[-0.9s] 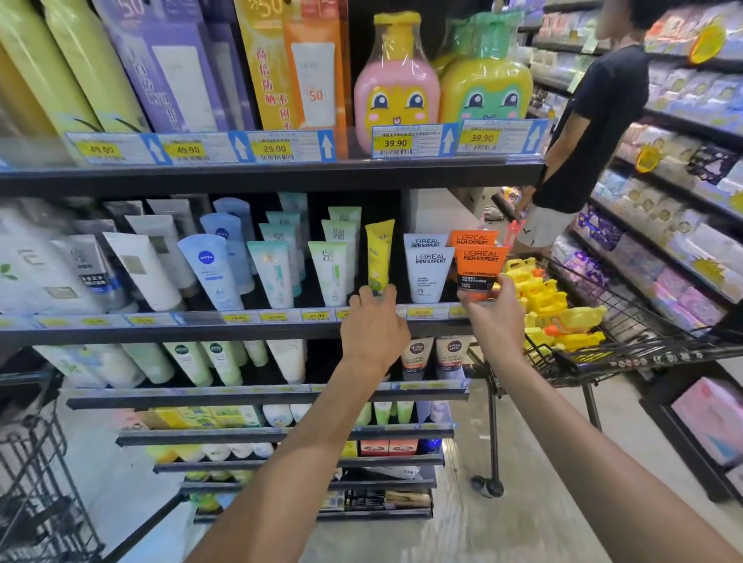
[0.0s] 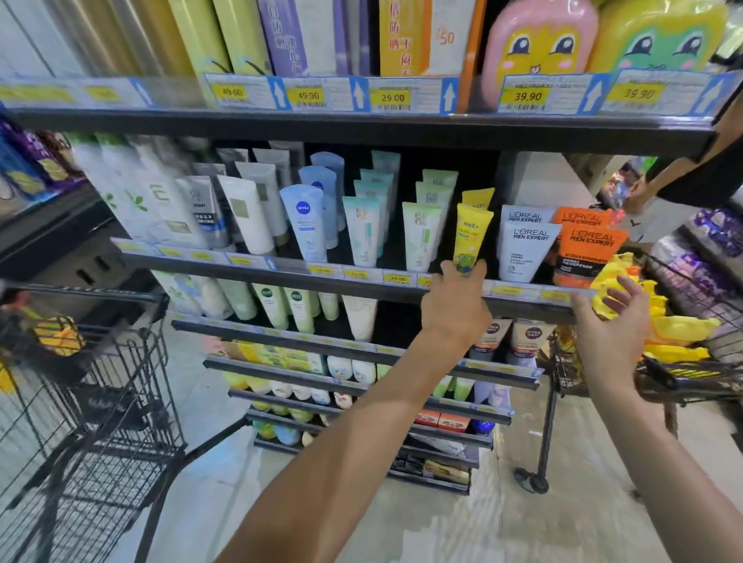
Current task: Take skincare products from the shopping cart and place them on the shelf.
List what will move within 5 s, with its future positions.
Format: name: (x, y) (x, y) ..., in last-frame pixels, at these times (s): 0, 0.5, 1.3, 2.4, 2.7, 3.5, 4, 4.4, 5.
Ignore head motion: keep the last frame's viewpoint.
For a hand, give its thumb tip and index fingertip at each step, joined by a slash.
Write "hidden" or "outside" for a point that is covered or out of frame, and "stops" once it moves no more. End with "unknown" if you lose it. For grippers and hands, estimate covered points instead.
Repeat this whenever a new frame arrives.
left hand: (476, 301)/(479, 261) (336, 364)/(338, 352) (342, 333)/(339, 307) (349, 340)/(342, 325) (348, 343)/(341, 329) (252, 311)/(227, 303) (258, 310)/(233, 307) (256, 314)/(234, 313) (257, 317)/(239, 313)
right hand: (577, 289)/(615, 278) (408, 373)/(410, 368) (351, 326)/(374, 318) (360, 330)/(370, 315) (358, 331)/(371, 317) (355, 342)/(378, 327) (424, 342)/(444, 340) (434, 339)/(454, 341) (429, 340)/(451, 344)

